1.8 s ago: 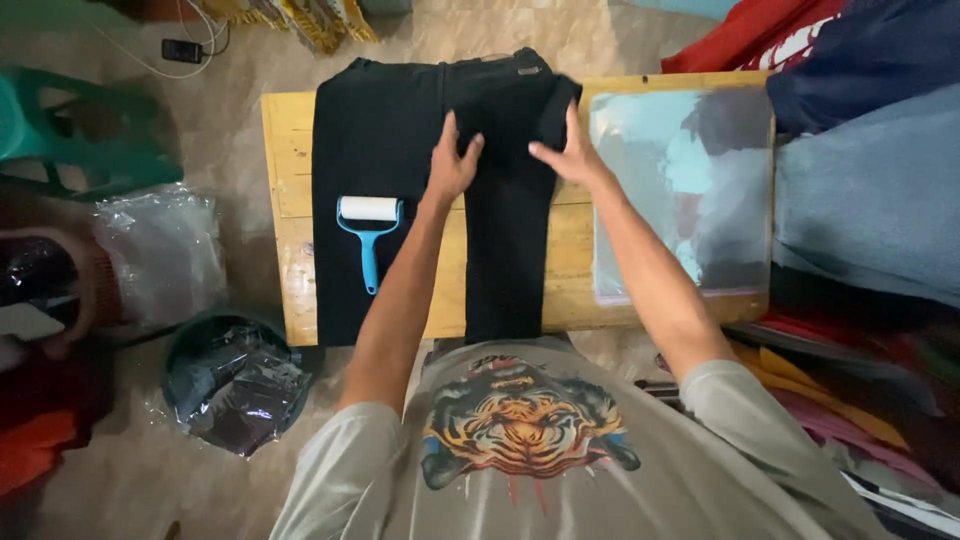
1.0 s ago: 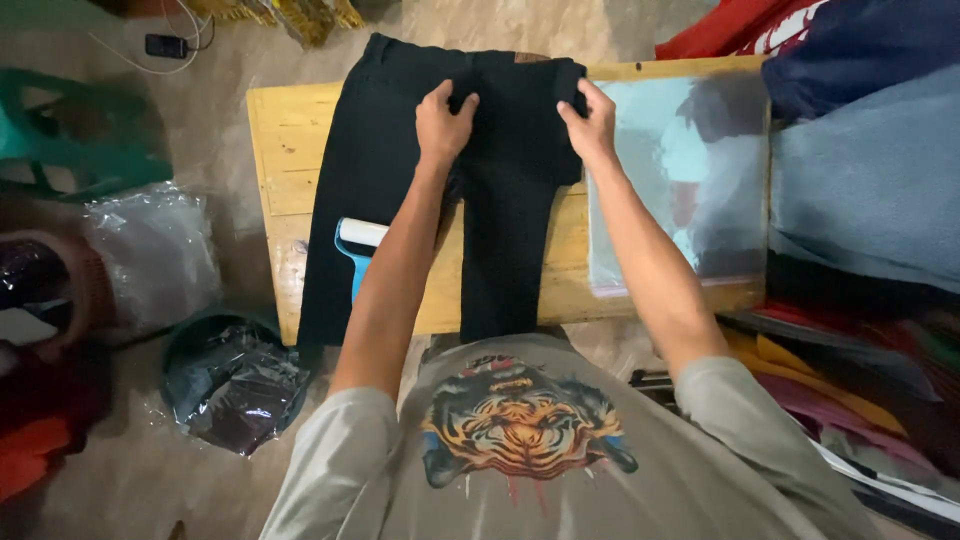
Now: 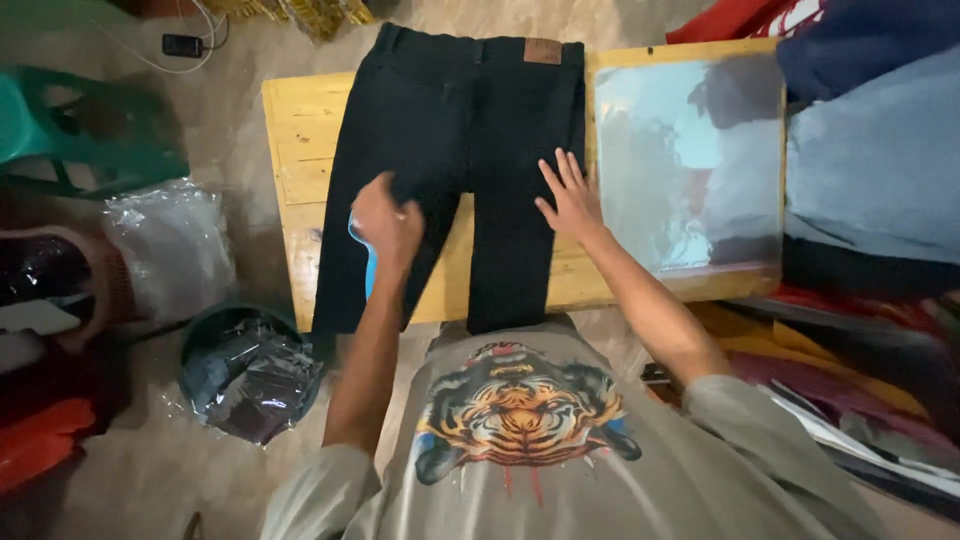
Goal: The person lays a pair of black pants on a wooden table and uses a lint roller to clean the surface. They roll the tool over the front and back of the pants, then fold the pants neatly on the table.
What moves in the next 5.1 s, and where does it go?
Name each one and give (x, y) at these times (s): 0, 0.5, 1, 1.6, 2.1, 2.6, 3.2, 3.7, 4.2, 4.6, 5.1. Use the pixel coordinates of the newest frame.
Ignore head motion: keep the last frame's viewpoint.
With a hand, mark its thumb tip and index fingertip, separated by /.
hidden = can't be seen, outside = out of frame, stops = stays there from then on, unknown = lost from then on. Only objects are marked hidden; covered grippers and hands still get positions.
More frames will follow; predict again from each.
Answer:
blue lint roller: (365, 245) (380, 243) (482, 242) (525, 90) (498, 56) (552, 73) (598, 129) (569, 225) (508, 318) (514, 358) (539, 367)
left hand: (411, 208)/(391, 176) (392, 261)/(381, 247) (474, 244)/(485, 220) (482, 111)/(490, 84) (432, 81)/(444, 57) (460, 104)/(470, 81) (497, 163)/(501, 136) (517, 213)/(517, 186) (466, 249)/(479, 230) (463, 275)/(480, 258) (484, 292)/(503, 277)
right hand: (534, 197)/(536, 158) (483, 214)/(489, 168) (531, 216)/(527, 159) (511, 276)/(523, 214) (498, 271)/(502, 217) (504, 273)/(508, 223) (525, 269)/(541, 223) (556, 273)/(557, 243) (545, 294)/(556, 264) (545, 299)/(556, 269) (550, 301)/(558, 271)

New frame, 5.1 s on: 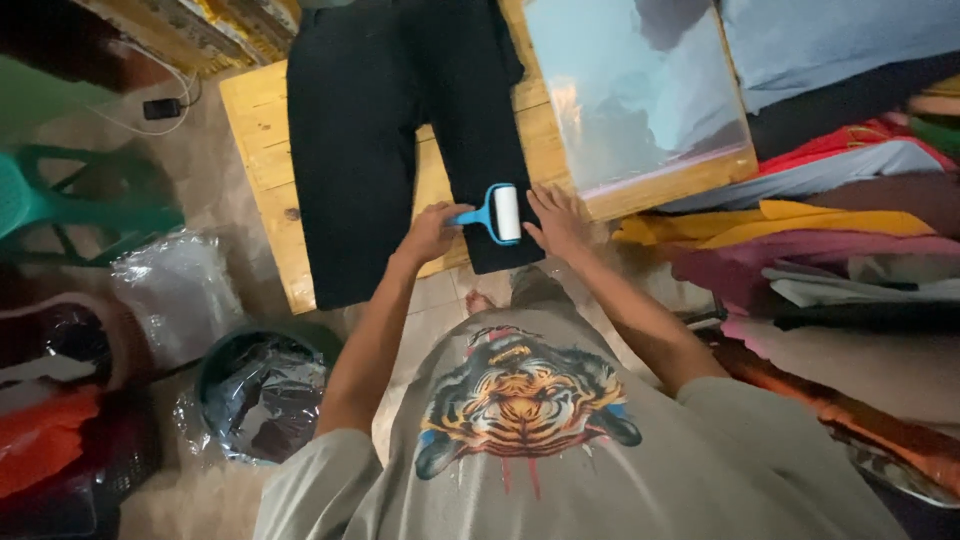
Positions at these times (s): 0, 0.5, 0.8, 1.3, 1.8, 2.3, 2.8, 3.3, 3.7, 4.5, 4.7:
blue lint roller: (489, 214) (480, 220) (454, 228) (482, 236) (370, 151) (374, 174) (357, 164) (370, 184) (310, 172) (290, 185) (292, 185)
left hand: (458, 227)/(472, 207) (447, 235)/(463, 217) (426, 240)/(440, 221) (447, 245)/(467, 226) (366, 184)/(352, 163) (384, 198)/(365, 191) (365, 186)/(346, 179) (369, 207)/(356, 200) (318, 195)/(306, 193) (304, 207)/(287, 206) (310, 215)/(291, 214)
right hand: (523, 220)/(525, 191) (522, 220)/(525, 191) (522, 221)/(525, 191) (525, 218)/(525, 190) (490, 192)/(483, 162) (473, 181)/(465, 144) (423, 124)/(421, 81) (415, 121)/(424, 80) (388, 177)/(382, 136) (418, 260)/(421, 255) (444, 276)/(415, 258)

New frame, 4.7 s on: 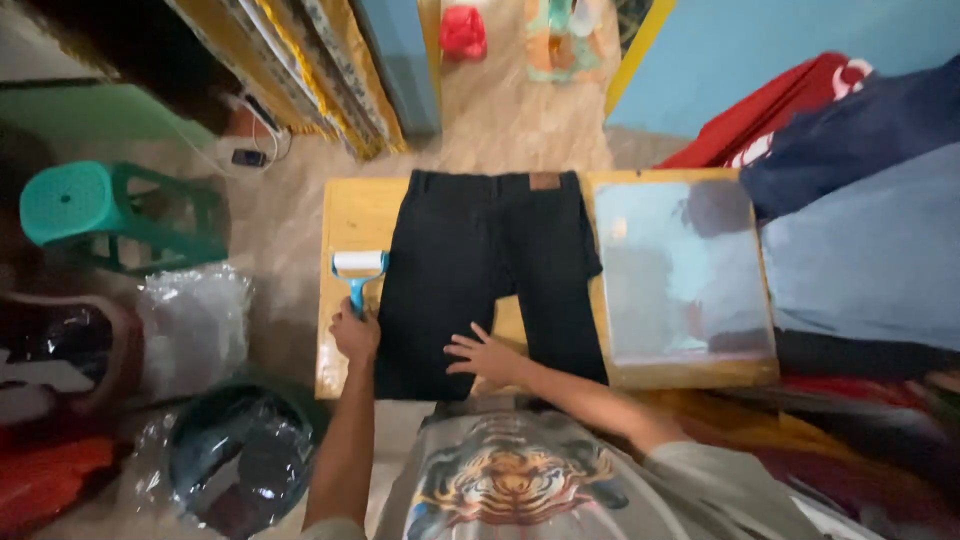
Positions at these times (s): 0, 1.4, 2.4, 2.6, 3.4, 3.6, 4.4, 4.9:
left hand: (367, 309)/(350, 303) (396, 369)/(388, 366) (414, 277)/(403, 265) (429, 226)/(413, 204) (428, 240)/(417, 234) (425, 207)/(417, 202) (423, 201)/(419, 198) (426, 256)/(415, 245)
right hand: (471, 399)/(448, 373) (468, 365)/(495, 371) (482, 298)/(482, 285) (478, 235)/(483, 226) (478, 226)/(505, 205) (487, 199)/(501, 196) (483, 199)/(502, 206) (480, 246)/(502, 212)

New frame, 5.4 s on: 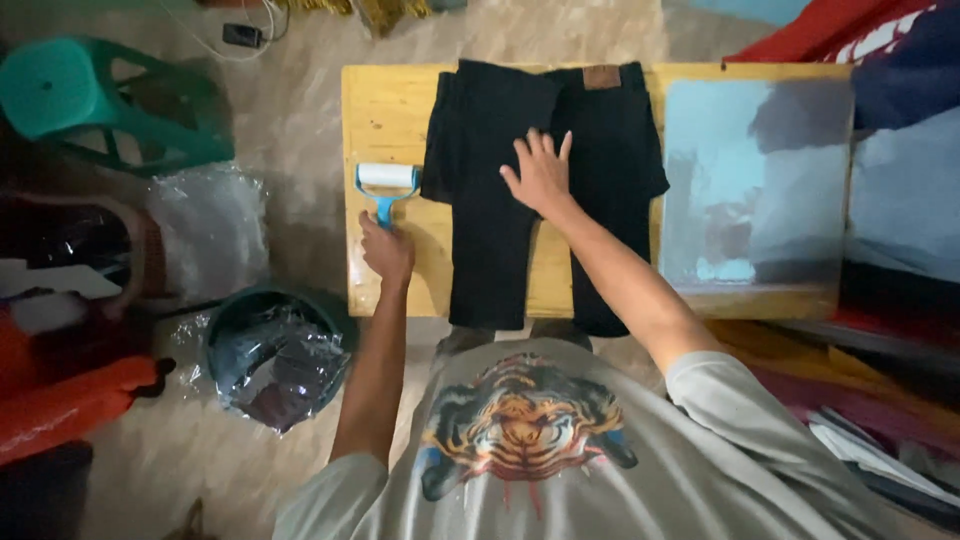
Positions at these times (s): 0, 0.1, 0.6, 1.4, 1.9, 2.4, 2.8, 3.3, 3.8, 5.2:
blue lint roller: (386, 195) (384, 191) (476, 216) (452, 271) (459, 273) (462, 265) (469, 279) (426, 278) (413, 264) (384, 194)
left hand: (396, 231)/(366, 215) (395, 226)/(373, 208) (469, 251)/(472, 220) (445, 293)/(451, 271) (449, 299)/(456, 277) (450, 294)/(456, 270) (453, 299)/(453, 274) (410, 289)/(413, 274) (399, 274)/(399, 258) (400, 225)/(379, 215)
right hand: (503, 173)/(514, 139) (508, 163)/(515, 127) (521, 137)/(523, 102) (520, 218)/(507, 189) (510, 249)/(504, 212) (502, 282)/(503, 229) (511, 279)/(501, 230) (495, 305)/(495, 245) (495, 304)/(494, 249) (499, 292)/(486, 284)

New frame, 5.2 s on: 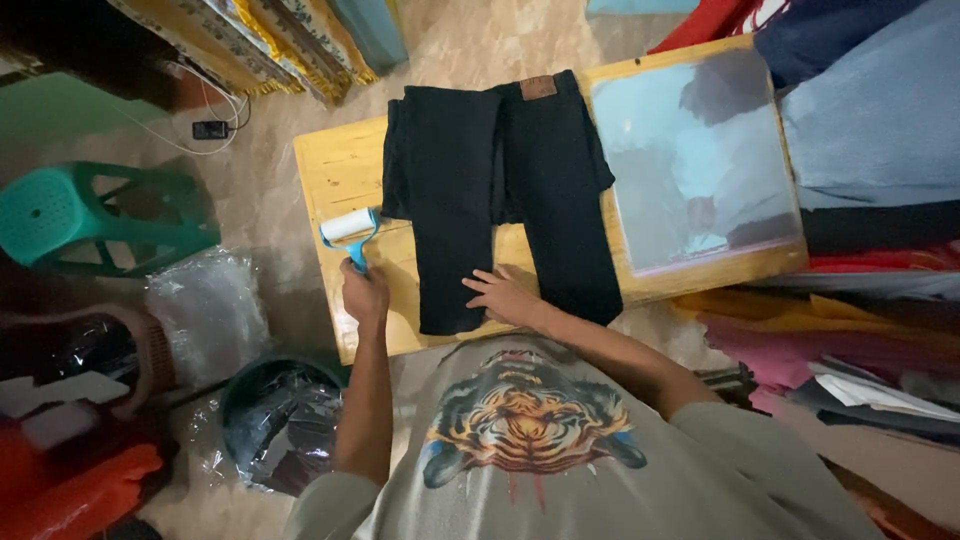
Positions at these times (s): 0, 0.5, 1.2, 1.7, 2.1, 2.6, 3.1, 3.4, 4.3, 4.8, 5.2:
black pants: (506, 199) (498, 203) (492, 212) (501, 213) (499, 210) (499, 219) (505, 221) (505, 216) (504, 214) (505, 213) (513, 255)
left hand: (373, 265)/(352, 261) (385, 275)/(382, 243) (440, 339)/(447, 317) (480, 330)/(487, 309) (461, 307)/(442, 298) (461, 349)/(447, 337) (486, 238)/(474, 201) (486, 278)/(480, 278) (469, 221)/(452, 193) (424, 222)/(392, 220) (435, 250)/(426, 257)
right hand: (481, 309)/(467, 304) (470, 301)/(472, 309) (522, 129)/(497, 124) (493, 172)/(506, 165) (553, 191)/(587, 161) (569, 218)/(572, 219) (551, 177)/(557, 120) (538, 170)/(529, 121) (551, 161)/(567, 140) (567, 155)/(595, 134) (573, 214)/(578, 206)

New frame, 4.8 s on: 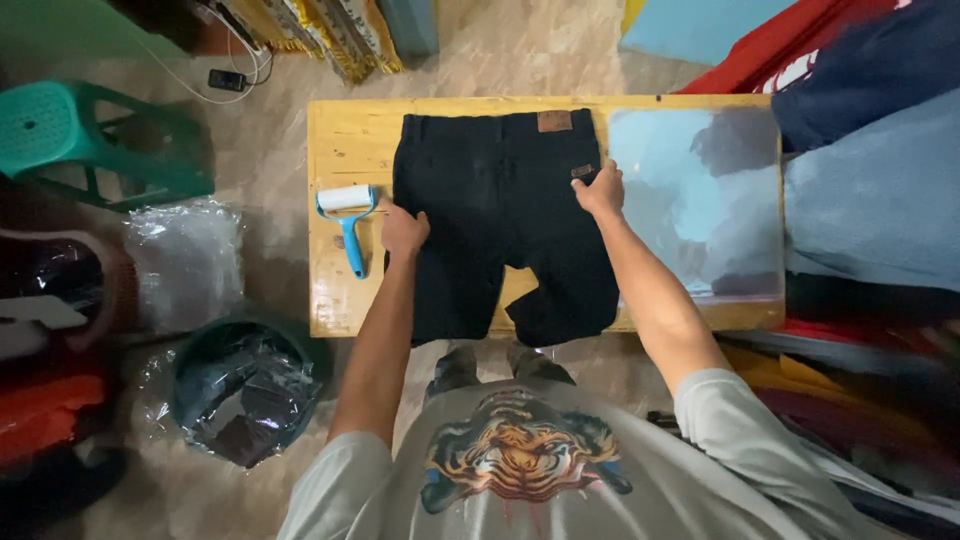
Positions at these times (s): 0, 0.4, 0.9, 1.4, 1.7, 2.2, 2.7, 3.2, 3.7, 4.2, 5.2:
black pants: (507, 222) (507, 266) (528, 287) (506, 284) (507, 262) (486, 268) (504, 230) (498, 238) (542, 230) (530, 218) (523, 209)
left hand: (426, 215)/(395, 206) (432, 244)/(422, 250) (437, 268)/(432, 255) (399, 284)/(411, 253) (414, 220)/(405, 216) (357, 228)/(359, 184) (435, 172)/(431, 178) (544, 204)/(504, 164) (495, 201)/(481, 169) (466, 219)/(464, 218) (451, 119)/(441, 97)
right hand: (578, 178)/(609, 164) (573, 236)/(579, 230) (583, 237)/(579, 209) (605, 258)/(603, 229) (608, 233)/(612, 201) (605, 200)/(603, 175) (552, 152)/(561, 153) (538, 169)/(526, 173) (641, 126)/(610, 112) (586, 193)/(580, 140) (569, 172)/(568, 148)

